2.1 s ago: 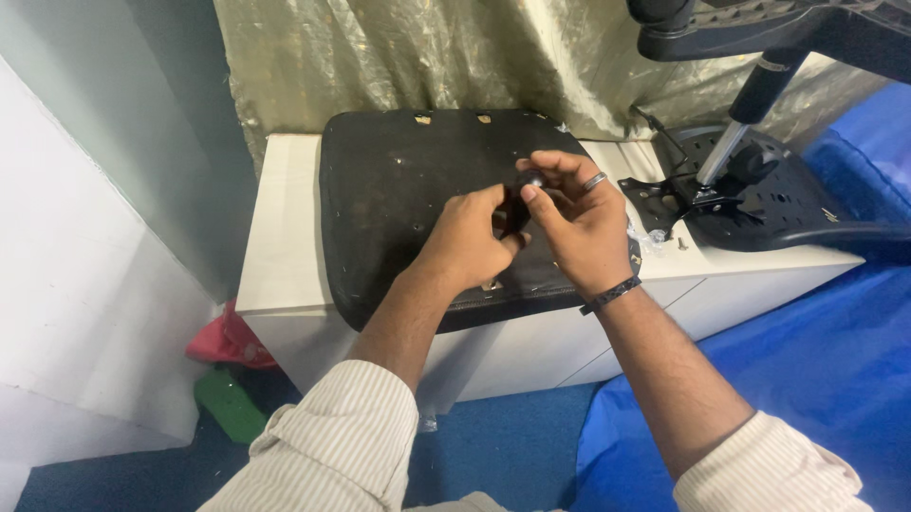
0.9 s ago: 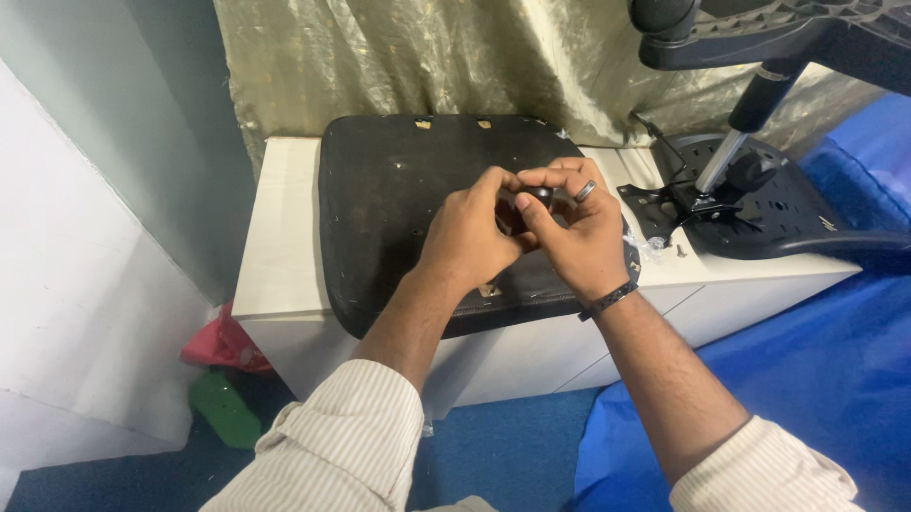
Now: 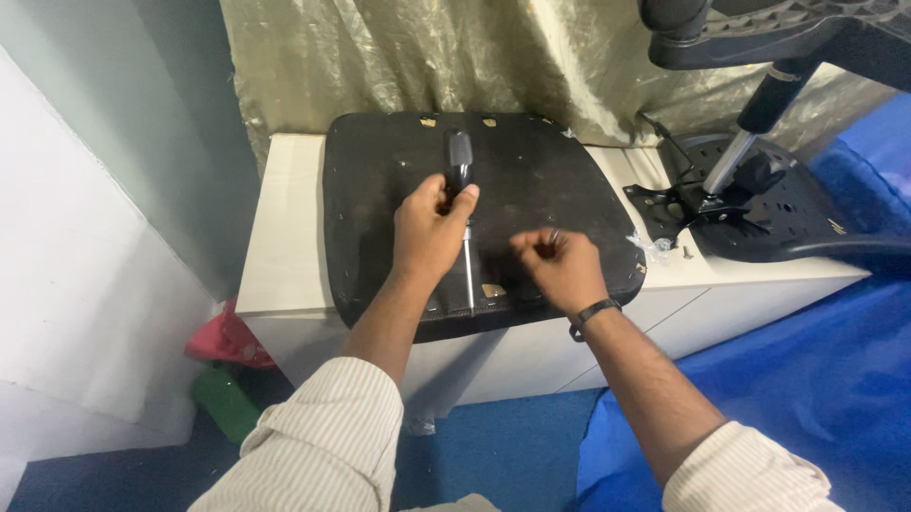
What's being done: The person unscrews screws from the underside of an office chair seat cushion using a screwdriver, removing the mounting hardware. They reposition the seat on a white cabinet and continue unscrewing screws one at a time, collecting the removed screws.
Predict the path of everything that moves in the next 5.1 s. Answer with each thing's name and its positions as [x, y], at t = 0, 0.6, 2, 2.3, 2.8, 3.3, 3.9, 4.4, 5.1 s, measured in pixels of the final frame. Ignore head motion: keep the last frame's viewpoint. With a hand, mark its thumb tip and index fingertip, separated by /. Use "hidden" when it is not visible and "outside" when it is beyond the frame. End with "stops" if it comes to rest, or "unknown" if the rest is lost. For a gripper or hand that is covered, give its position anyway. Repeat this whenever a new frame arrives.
black-handled screwdriver: [463, 199] [435, 255] stops
left hand: [472, 189]/[465, 197] [444, 241]/[440, 257] [441, 242]/[437, 247] [438, 242]/[432, 243] [436, 246]/[429, 245] stops
right hand: [523, 245]/[518, 243] [490, 292]/[501, 291] [493, 289]/[491, 287] [482, 294]/[481, 280] [491, 291]/[481, 279] [487, 295]/[506, 298] [479, 299]/[471, 291] [495, 291]/[507, 296] [481, 296]/[479, 291]

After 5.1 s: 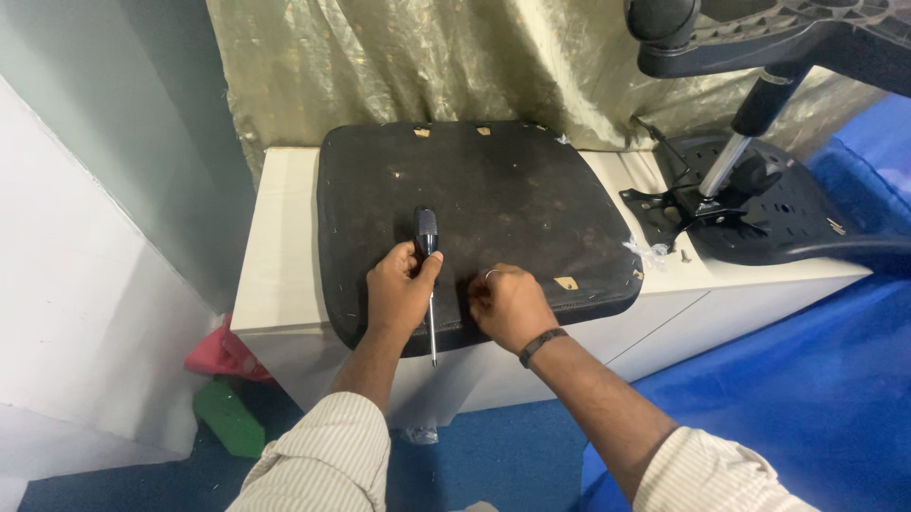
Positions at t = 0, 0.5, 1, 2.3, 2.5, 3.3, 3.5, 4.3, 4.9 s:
black-handled screwdriver: [428, 267] [427, 266] [428, 267] [427, 267] [427, 268] [427, 269] [432, 275] [648, 241] [645, 238]
small metal screw: hidden hidden hidden hidden hidden [481, 299] [490, 301] [673, 252] [671, 265]
left hand: [437, 257]/[430, 255] [437, 257]/[430, 255] [437, 257]/[432, 256] [437, 258]/[430, 259] [437, 259]/[431, 260] [440, 260]/[432, 254] [447, 260]/[441, 271] [664, 221]/[651, 242] [661, 220]/[651, 238]
right hand: [476, 306]/[474, 300] [491, 304]/[479, 298] [492, 298]/[489, 296] [485, 305]/[488, 292] [485, 298]/[483, 294] [495, 303]/[488, 294] [504, 305]/[498, 297] [671, 260]/[683, 260] [670, 267]/[672, 263]

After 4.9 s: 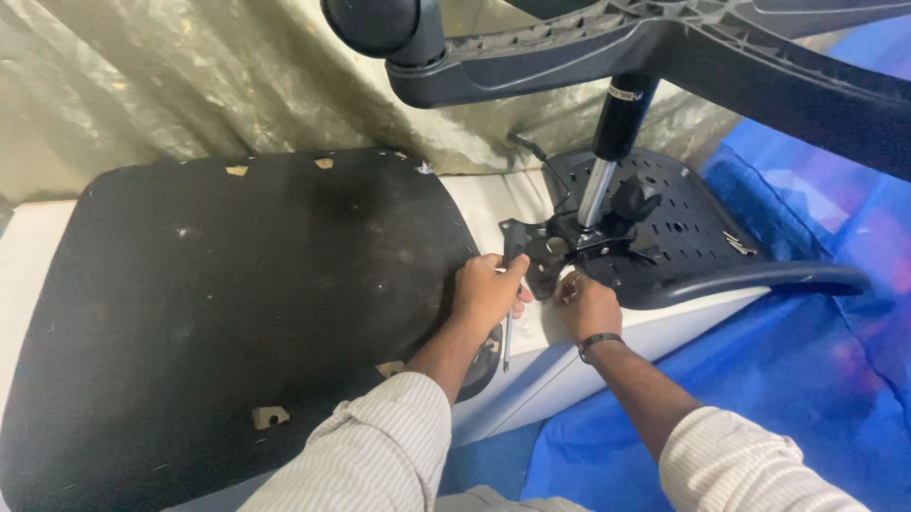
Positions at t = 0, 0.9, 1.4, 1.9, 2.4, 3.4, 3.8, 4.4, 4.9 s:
black chair seat cushion: [256, 313] [256, 313] [256, 313] [265, 300] [255, 318] [259, 337] [262, 350] [251, 354] [242, 377]
black-handled screwdriver: [512, 277] [486, 282] [457, 348] [501, 371] [504, 375] [470, 387] [479, 300] hidden hidden
left hand: [526, 257]/[522, 276] [502, 297]/[503, 274] [435, 378]/[438, 330] [180, 296]/[90, 256] [173, 346]/[77, 348] [110, 351]/[25, 297] [78, 477]/[8, 433] [133, 361]/[85, 362] [164, 455]/[108, 478]
right hand: [559, 298]/[562, 292] [521, 271]/[523, 266] [444, 296]/[465, 273] [458, 323]/[500, 310] [465, 333]/[510, 318] [428, 333]/[486, 320] [448, 271]/[477, 252] [386, 348]/[447, 323] [368, 302]/[395, 252]

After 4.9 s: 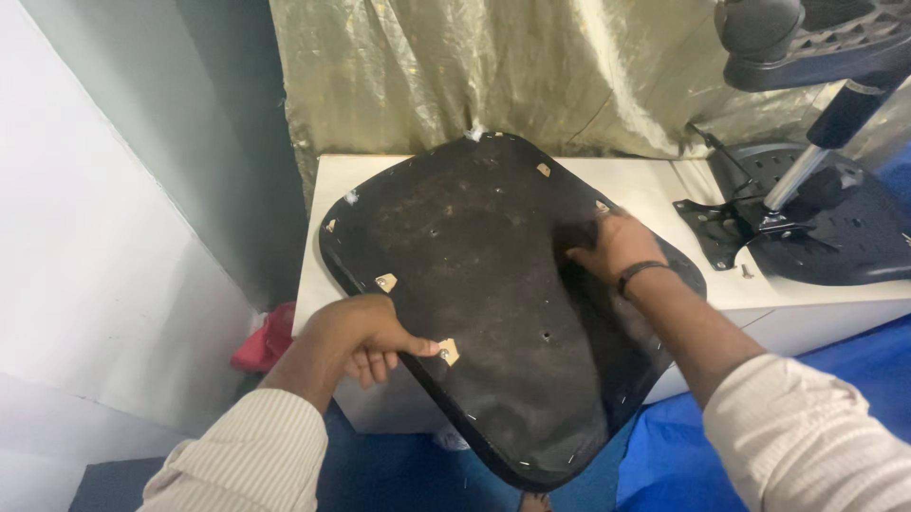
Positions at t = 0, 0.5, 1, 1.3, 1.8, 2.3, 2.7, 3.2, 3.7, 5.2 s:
black chair seat cushion: [498, 292] [514, 278] [508, 249] [495, 231] stops
black-handled screwdriver: hidden [621, 408] [638, 340] [611, 301] [639, 275] [626, 229] [616, 231] [623, 242] [624, 246] [623, 235]
small metal screw: [444, 353] [444, 353] [444, 353] [444, 353] [444, 353] [576, 299] stops
left hand: [434, 344]/[383, 358] [409, 265]/[372, 222] [449, 294]/[392, 266] [471, 309]/[403, 275] [546, 333]/[536, 292] [576, 289]/[577, 283] [576, 289]/[576, 286] [561, 283]/[576, 278] [543, 288]/[568, 276] [601, 258]/[599, 245]
right hand: [569, 255]/[591, 217] [470, 423]/[469, 321] [583, 379]/[532, 300] [599, 333]/[587, 261] [629, 237]/[628, 200] [629, 206]/[657, 163] [617, 212]/[644, 168] [649, 200]/[661, 170] [654, 197]/[664, 177] [665, 196]/[661, 174]

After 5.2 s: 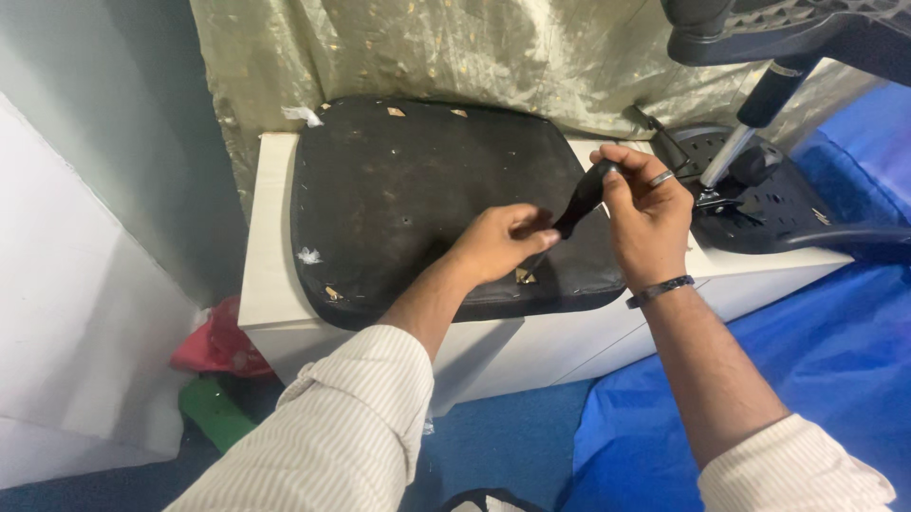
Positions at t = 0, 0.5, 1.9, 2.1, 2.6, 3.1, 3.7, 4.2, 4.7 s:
left hand: [553, 239]/[552, 227] [584, 233]/[572, 200] [583, 243]/[573, 206] [583, 246]/[575, 212] [535, 283]/[537, 272] [530, 287]/[532, 273] [535, 286]/[527, 274] [533, 280]/[531, 267] [562, 244]/[555, 226]
right hand: [611, 178]/[607, 156] [610, 180]/[598, 163] [611, 189]/[600, 174] [595, 193]/[601, 169] [609, 192]/[598, 174] [604, 196]/[610, 172] [600, 191]/[603, 170] [596, 184]/[601, 168] [596, 179]/[592, 163]

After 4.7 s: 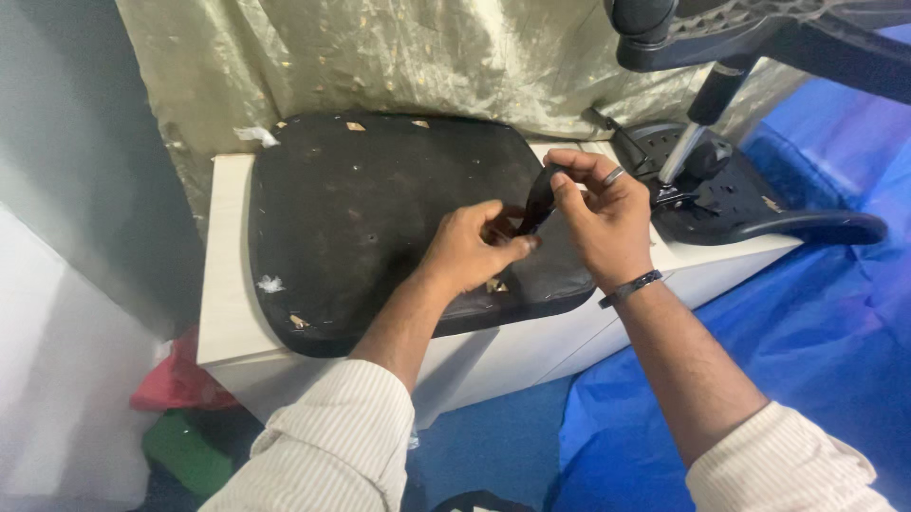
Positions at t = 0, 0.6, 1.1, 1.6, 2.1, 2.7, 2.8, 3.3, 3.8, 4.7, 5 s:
left hand: [531, 249]/[523, 231] [539, 249]/[522, 226] [538, 241]/[526, 213] [546, 247]/[523, 218] [544, 247]/[541, 220] [545, 251]/[520, 224] [543, 255]/[527, 228] [497, 294]/[501, 281] [508, 299]/[495, 283] [502, 293]/[503, 279] [522, 266]/[520, 246]
right hand: [558, 183]/[553, 167] [540, 196]/[540, 172] [550, 194]/[548, 170] [546, 185]/[545, 167] [565, 180]/[563, 161] [558, 180]/[553, 164] [549, 181]/[546, 163] [563, 186]/[545, 167] [545, 182]/[543, 166] [549, 180]/[550, 156] [544, 193]/[542, 172]

